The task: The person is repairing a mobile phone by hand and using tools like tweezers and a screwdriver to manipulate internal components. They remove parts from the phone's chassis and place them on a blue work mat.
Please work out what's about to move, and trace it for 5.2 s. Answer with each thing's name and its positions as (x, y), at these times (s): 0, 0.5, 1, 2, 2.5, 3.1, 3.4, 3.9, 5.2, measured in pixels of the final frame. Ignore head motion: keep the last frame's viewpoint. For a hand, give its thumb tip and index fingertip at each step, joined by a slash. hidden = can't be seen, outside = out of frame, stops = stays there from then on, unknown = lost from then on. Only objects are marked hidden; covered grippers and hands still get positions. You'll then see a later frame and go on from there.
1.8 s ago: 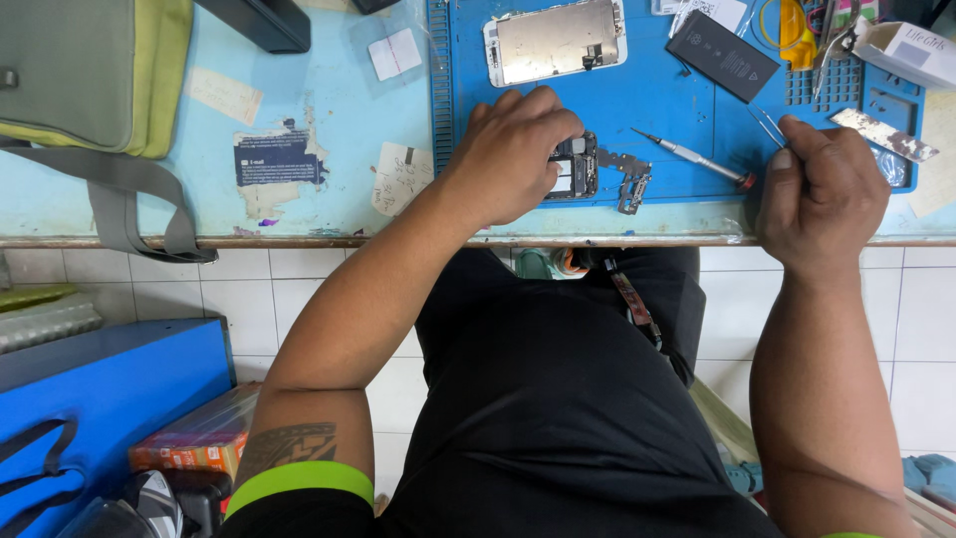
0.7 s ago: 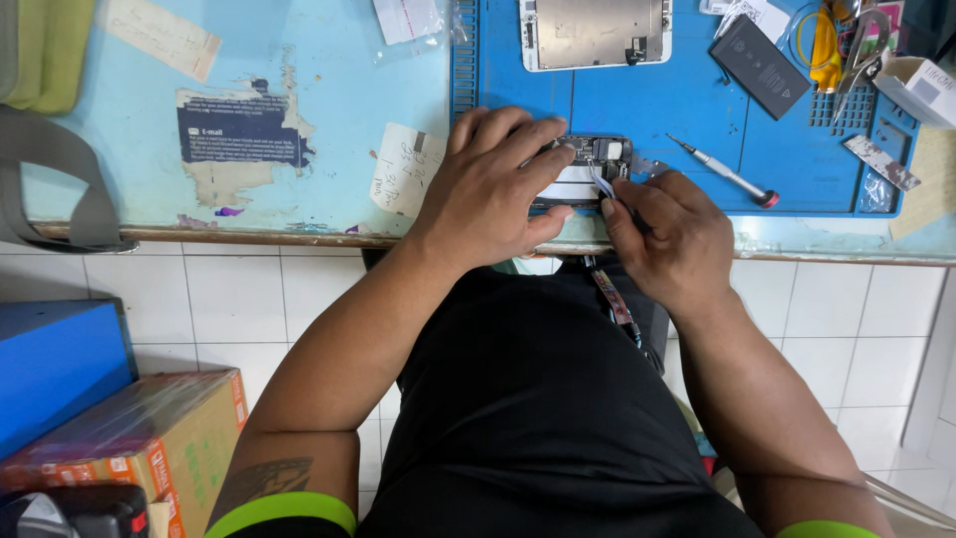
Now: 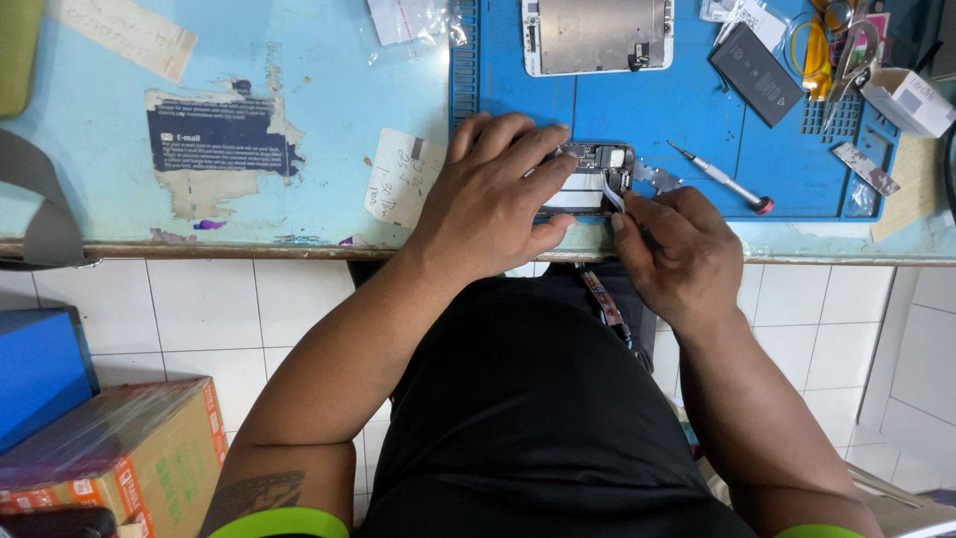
curved metal tweezers: (615, 199) (627, 189) (632, 177) (617, 188) (620, 188) (616, 188) (615, 188) (683, 197) (791, 179)
left hand: (567, 223)/(565, 162) (570, 224)/(568, 162) (572, 225)/(570, 162) (572, 220)/(569, 159) (569, 220)/(567, 159) (569, 218)/(565, 158) (569, 218)/(566, 158) (574, 203)/(578, 139) (586, 147)/(639, 138)
right hand: (617, 216)/(628, 198) (629, 206)/(641, 188) (636, 192)/(645, 173) (619, 208)/(633, 183) (619, 206)/(633, 184) (617, 205)/(629, 185) (614, 205)/(628, 184) (683, 211)/(699, 201) (792, 182)/(800, 175)

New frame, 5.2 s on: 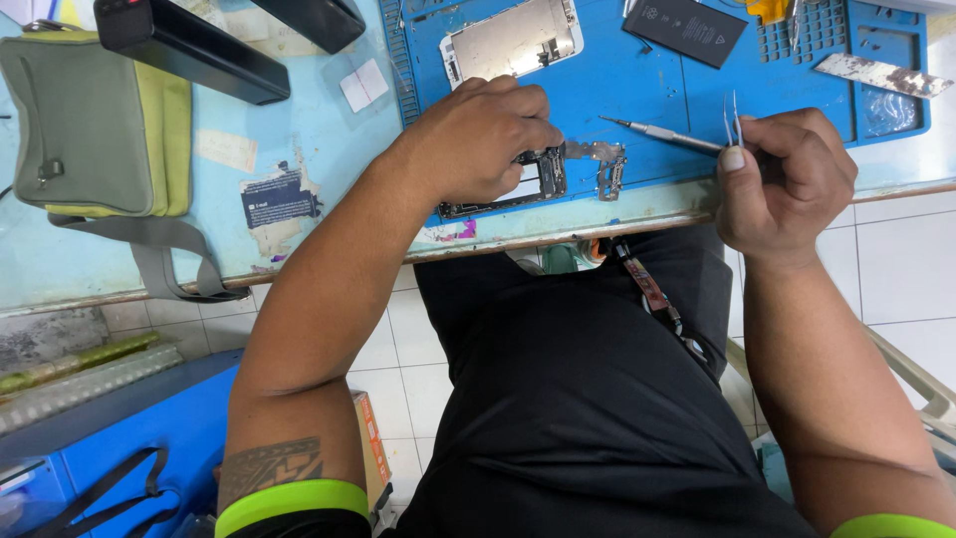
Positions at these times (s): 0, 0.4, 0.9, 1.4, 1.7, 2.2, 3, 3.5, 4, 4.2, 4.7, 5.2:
curved metal tweezers: (735, 138) (729, 140) (722, 143) (643, 169) (609, 179) (562, 172) (564, 170) stops
left hand: (508, 162)/(558, 142) (516, 170)/(544, 143) (528, 131)/(546, 116) (526, 131)/(558, 127) (529, 139)/(552, 132) stops
right hand: (734, 140)/(747, 130) (727, 142)/(742, 141) (721, 145)/(738, 146) (656, 174)/(657, 157) (621, 191)/(618, 167) (575, 189)/(570, 162) (580, 181)/(573, 162) (578, 181)/(571, 159) (573, 179)/(571, 162) (574, 181)/(570, 162) (578, 176)/(571, 161) (576, 173)/(573, 161)

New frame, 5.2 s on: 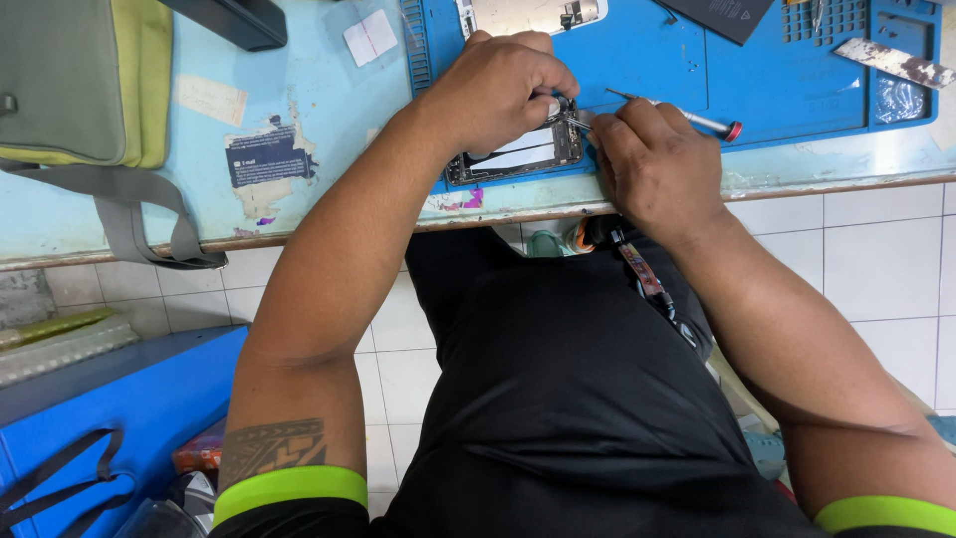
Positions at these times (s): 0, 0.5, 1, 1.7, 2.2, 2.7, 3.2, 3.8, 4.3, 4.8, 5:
curved metal tweezers: (583, 124) (584, 130) (580, 132) (581, 128) (580, 135) (582, 138) (584, 144) (578, 140) stops
right hand: (598, 135)/(596, 120) (600, 140)/(597, 122) (596, 140)/(595, 125) (593, 137)/(598, 129) (592, 145)/(591, 122) (595, 151)/(599, 132) (596, 152)/(602, 142) (593, 154)/(595, 140) (595, 155)/(586, 135) (592, 162)/(585, 140) (589, 160)/(584, 141)

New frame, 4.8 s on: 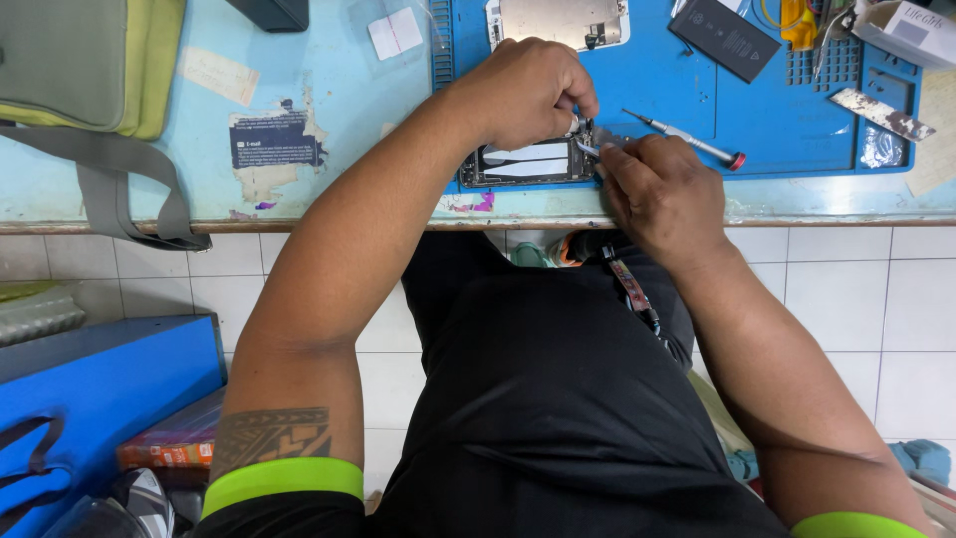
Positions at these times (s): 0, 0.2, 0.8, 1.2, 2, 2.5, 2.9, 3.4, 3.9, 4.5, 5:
left hand: (560, 124)/(584, 109) (566, 126)/(586, 111) (564, 117)/(585, 108) (576, 99)/(597, 91) (557, 146)/(581, 120) (558, 135)/(578, 117) (558, 137)/(579, 118) (558, 139)/(580, 117) (559, 139)/(580, 121) (560, 145)/(580, 122) (555, 133)/(585, 124)

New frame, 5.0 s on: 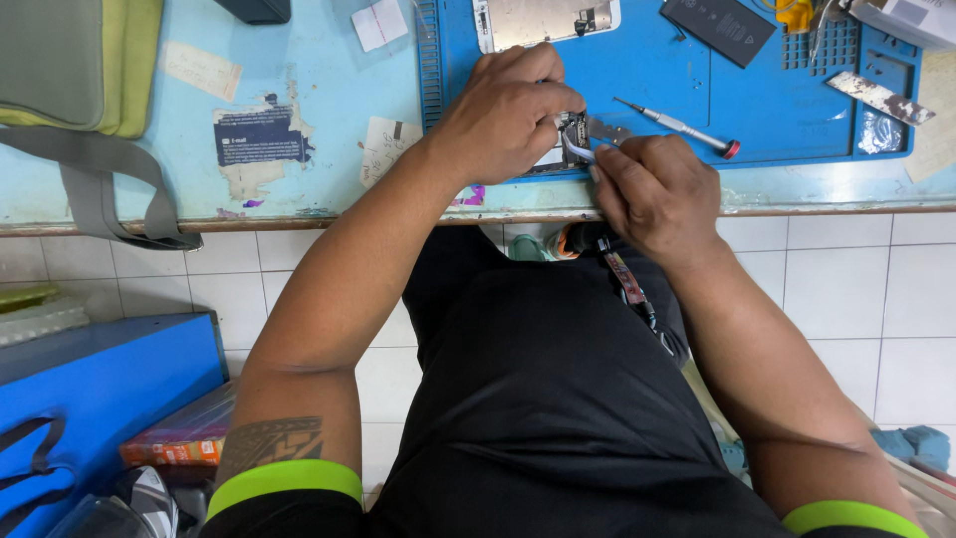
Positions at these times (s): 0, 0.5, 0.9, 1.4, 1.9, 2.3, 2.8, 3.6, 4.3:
curved metal tweezers: (584, 154) (594, 154) (567, 162) (561, 160) (557, 155) (564, 151) (560, 159) (630, 159) (617, 194)
L-shaped flex cable assembly: (609, 133) (609, 133) (609, 133) (609, 133) (609, 133) (609, 133) (609, 133) (614, 154) (610, 149)
left hand: (545, 120)/(575, 110) (505, 119)/(527, 97) (526, 182)/(528, 127) (526, 184)/(530, 130) (530, 185)/(532, 130) (529, 186)/(533, 131) (529, 188)/(532, 128) (531, 193)/(528, 131) (528, 184)/(539, 128)
right hand: (597, 168)/(603, 152) (602, 166)/(609, 151) (579, 178)/(583, 158) (575, 172)/(578, 156) (569, 167)/(572, 154) (574, 164)/(579, 150) (570, 168)/(574, 155) (631, 180)/(641, 168) (600, 198)/(610, 174)

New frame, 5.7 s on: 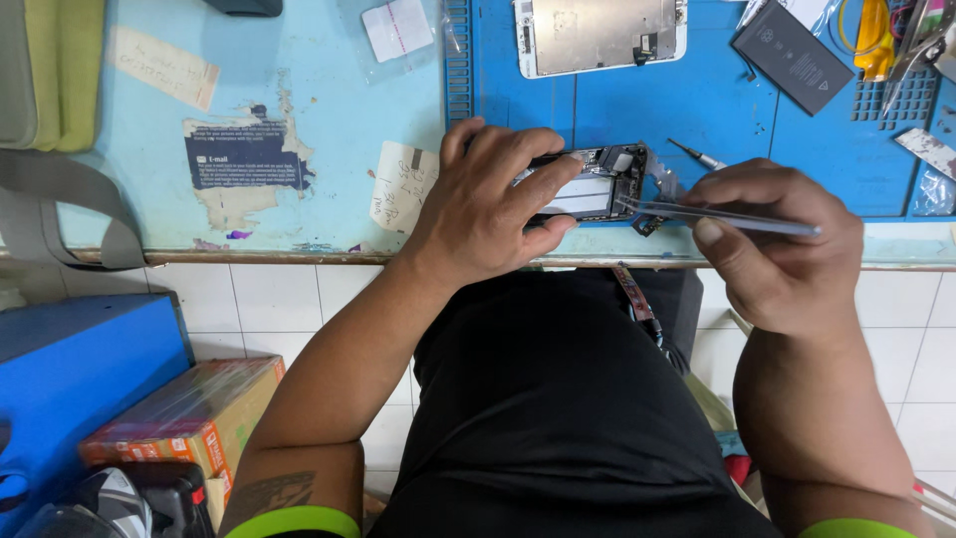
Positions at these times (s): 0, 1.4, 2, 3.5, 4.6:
curved metal tweezers: (720, 217) (678, 177) (679, 98) (723, 158) (658, 115)
left hand: (568, 229)/(577, 166) (569, 228)/(568, 188) stops
right hand: (702, 219)/(710, 198) (649, 173)/(660, 171) (662, 111)/(654, 116) (693, 156)/(711, 137) (624, 141)/(632, 140)

